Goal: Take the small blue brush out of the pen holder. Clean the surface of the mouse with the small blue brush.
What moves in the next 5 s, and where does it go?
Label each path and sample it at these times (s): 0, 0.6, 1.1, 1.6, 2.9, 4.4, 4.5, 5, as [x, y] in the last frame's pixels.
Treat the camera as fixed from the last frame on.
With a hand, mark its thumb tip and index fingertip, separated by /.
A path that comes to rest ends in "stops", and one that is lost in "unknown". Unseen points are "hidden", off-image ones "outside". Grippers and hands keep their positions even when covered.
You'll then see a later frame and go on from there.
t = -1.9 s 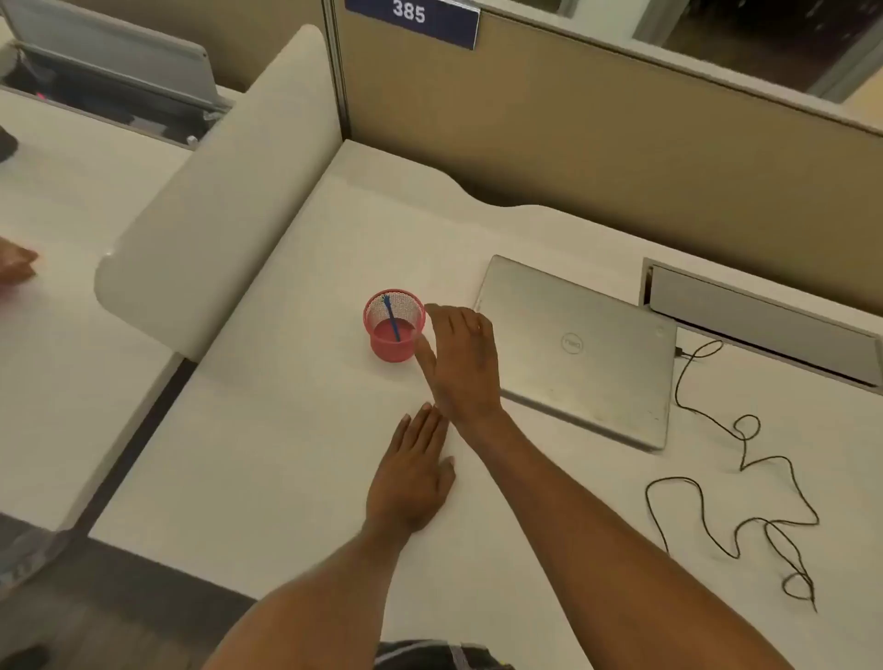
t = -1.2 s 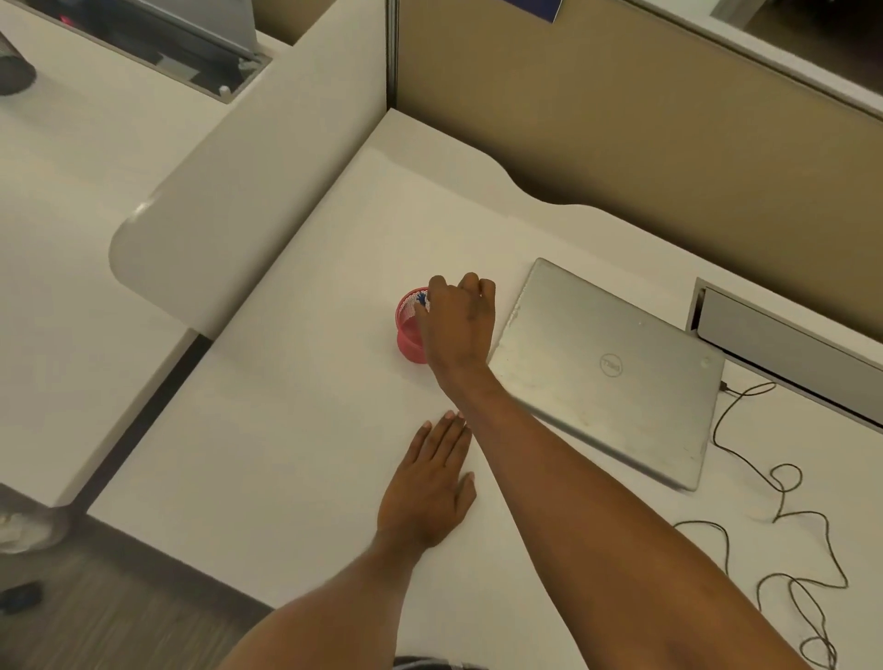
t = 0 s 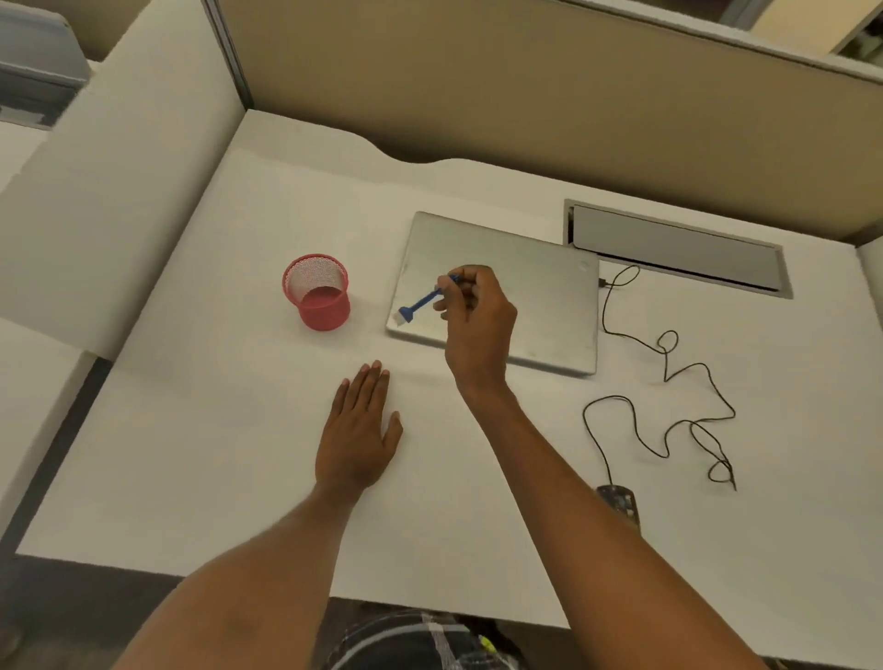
small blue brush: [426, 298] [618, 458] [726, 541] [727, 573] [731, 588] outside outside outside
black wired mouse: [621, 507] [621, 507] [621, 507] [621, 507] [622, 536] outside outside outside
left hand: [392, 413]/[379, 371] [443, 437]/[424, 395] [575, 509]/[559, 455] [633, 571]/[600, 470] [635, 585]/[610, 485] outside outside outside
right hand: [448, 280]/[451, 282] [657, 452]/[647, 451] [765, 539]/[759, 534] [762, 570]/[758, 565] [763, 584]/[757, 578] outside outside outside

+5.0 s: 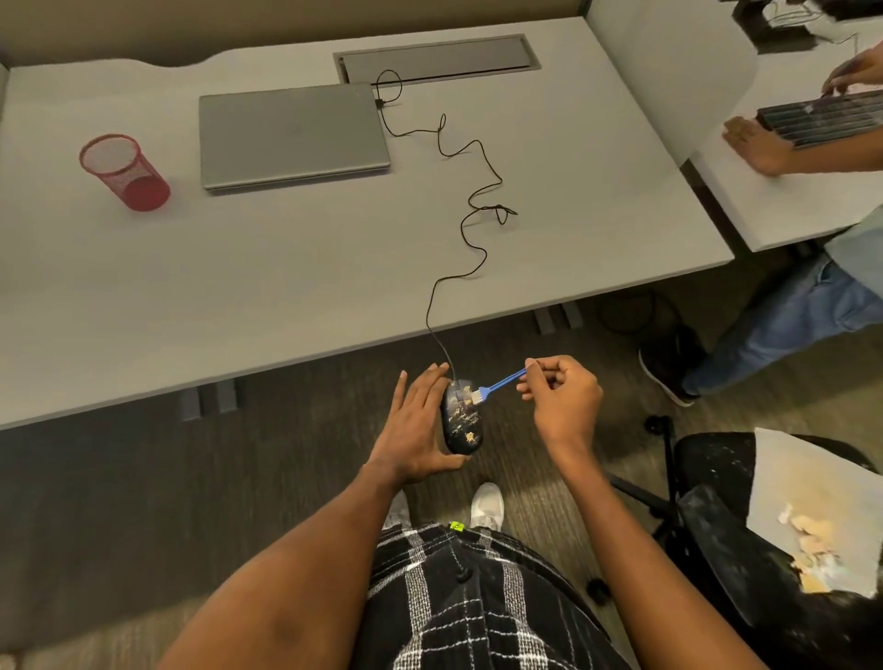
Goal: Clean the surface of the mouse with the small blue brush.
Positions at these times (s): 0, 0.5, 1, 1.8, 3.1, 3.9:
small blue brush: [506, 380] [524, 385] [528, 382] [525, 359] [532, 383] [520, 386]
black wired mouse: [462, 417] [475, 424] [483, 419] stops
left hand: [475, 456]/[448, 373] [491, 465]/[460, 382] [500, 459]/[465, 377] [502, 452]/[467, 371] [501, 457]/[465, 377] [501, 457]/[462, 377]
right hand: [533, 361]/[531, 364] [545, 367]/[545, 368] [548, 362]/[547, 364] [544, 345]/[544, 342] [548, 367]/[548, 367] [538, 369]/[537, 368]

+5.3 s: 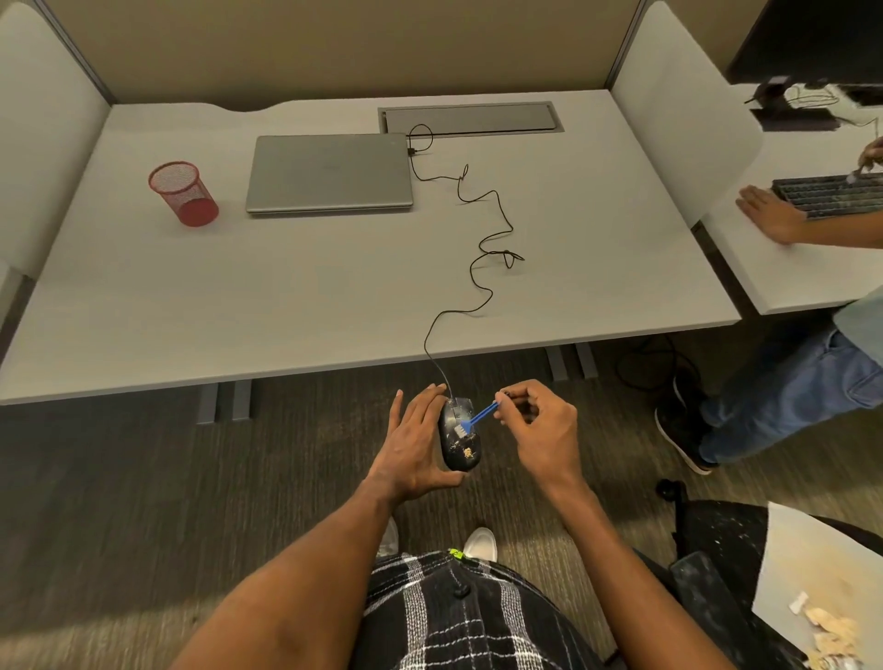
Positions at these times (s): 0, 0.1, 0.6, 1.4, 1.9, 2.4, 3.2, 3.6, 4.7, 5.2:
small blue brush: [486, 412] [493, 407] [492, 415] [505, 391] [503, 385] [504, 384] [487, 383] [477, 387] [479, 414] [491, 403]
right hand: [502, 396]/[503, 395] [507, 395]/[507, 392] [506, 399]/[505, 393] [524, 374]/[526, 372] [524, 367]/[525, 369] [522, 368]/[525, 366] [504, 369]/[505, 368] [494, 373]/[496, 372] [492, 409]/[491, 403] [507, 393]/[506, 390]

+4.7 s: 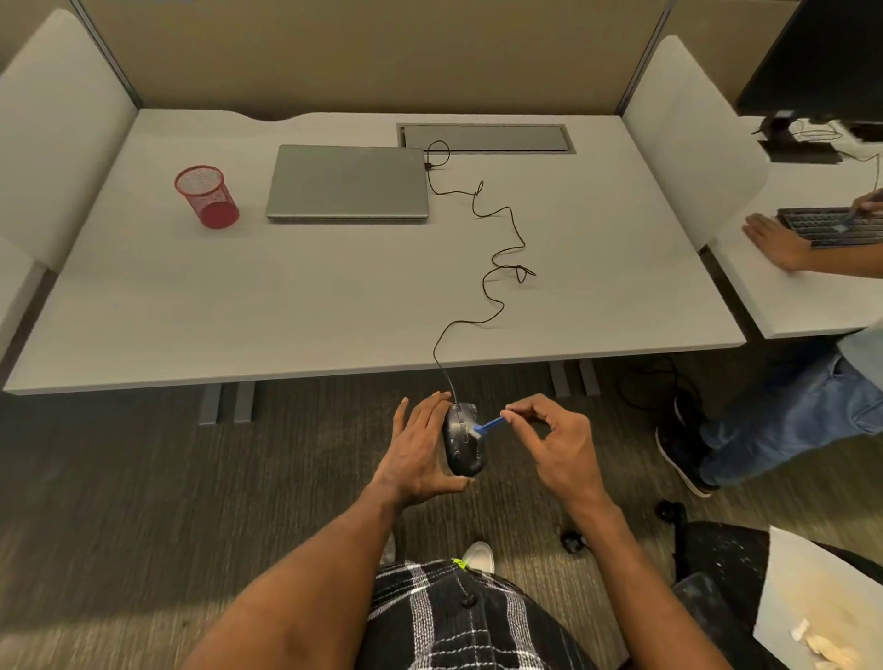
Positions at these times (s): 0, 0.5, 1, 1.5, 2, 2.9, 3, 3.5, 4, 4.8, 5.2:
small blue brush: [494, 423] [505, 412] [484, 416] [499, 409] [495, 417] [509, 389] [506, 386] [506, 384] [509, 385] [522, 416] [517, 416]
right hand: [507, 418]/[506, 412] [521, 403]/[520, 400] [493, 411]/[496, 406] [510, 403]/[512, 401] [506, 413]/[507, 409] [529, 375]/[529, 375] [526, 372]/[527, 372] [526, 370]/[526, 370] [527, 371]/[528, 370] [543, 405]/[545, 403] [540, 407]/[539, 405]

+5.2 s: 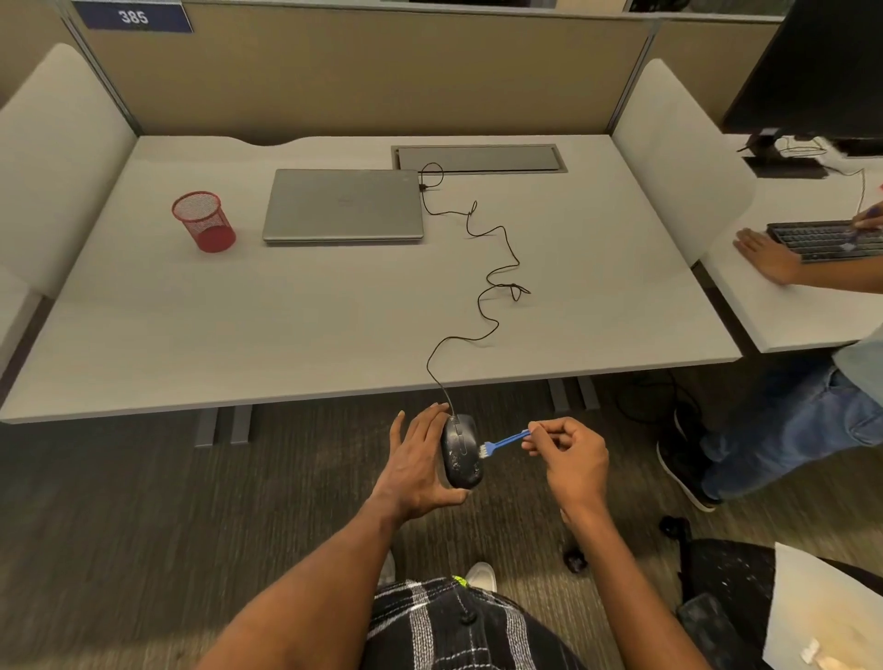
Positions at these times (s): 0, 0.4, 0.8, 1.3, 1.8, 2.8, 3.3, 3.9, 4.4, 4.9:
small blue brush: [513, 438] [512, 441] [517, 452] [499, 471] [489, 457] [470, 446] [482, 445] [462, 451] [483, 408] [473, 412]
right hand: [536, 429]/[535, 426] [539, 435]/[538, 432] [537, 445]/[536, 441] [518, 466]/[518, 462] [504, 458]/[504, 451] [485, 442]/[487, 438] [496, 449]/[498, 442] [476, 443]/[478, 440] [494, 412]/[497, 408] [485, 403]/[486, 405]

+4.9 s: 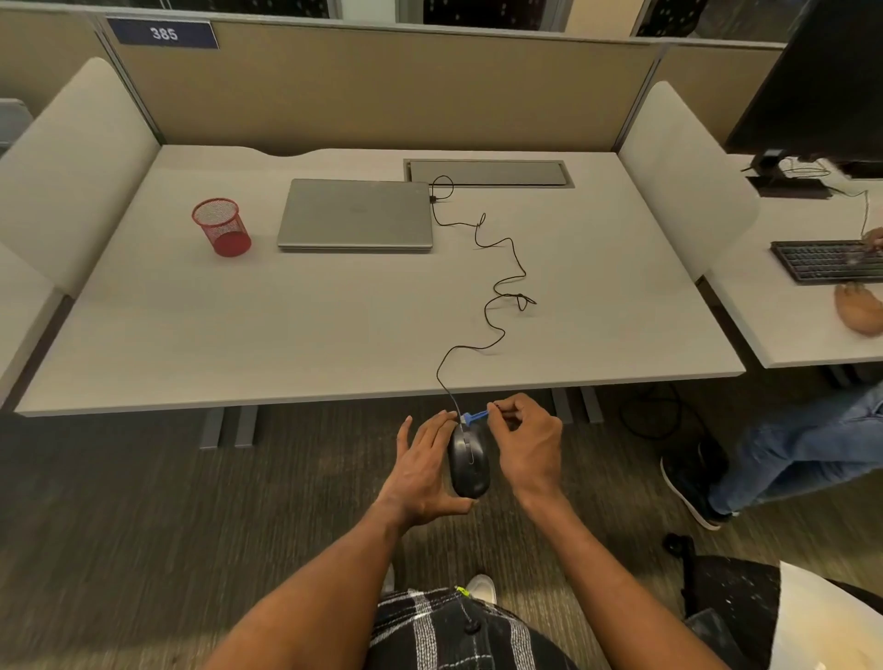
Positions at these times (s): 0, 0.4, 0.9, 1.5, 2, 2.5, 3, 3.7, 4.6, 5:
small blue brush: [479, 416] [477, 426] [475, 412] [473, 423] [475, 424] [478, 408] [482, 439] [487, 445] [497, 444] [492, 454]
black wired mouse: [469, 460] [467, 463] [466, 460] [466, 456] [466, 450] [466, 448] [462, 444] [461, 445] [459, 441] [454, 441]
left hand: [481, 499]/[457, 416] [476, 504]/[454, 421] [476, 501]/[454, 418] [478, 494]/[454, 412] [477, 489]/[452, 408] [480, 485]/[454, 407] [476, 480]/[447, 404] [475, 482]/[443, 405] [474, 477]/[441, 402] [472, 475]/[436, 402]
right hand: [491, 408]/[492, 409] [485, 410]/[488, 408] [486, 393]/[493, 396] [483, 410]/[487, 417] [479, 416]/[484, 419] [482, 420]/[488, 412] [488, 445]/[490, 438] [500, 446]/[495, 433] [502, 453]/[496, 453] [506, 464]/[499, 456]

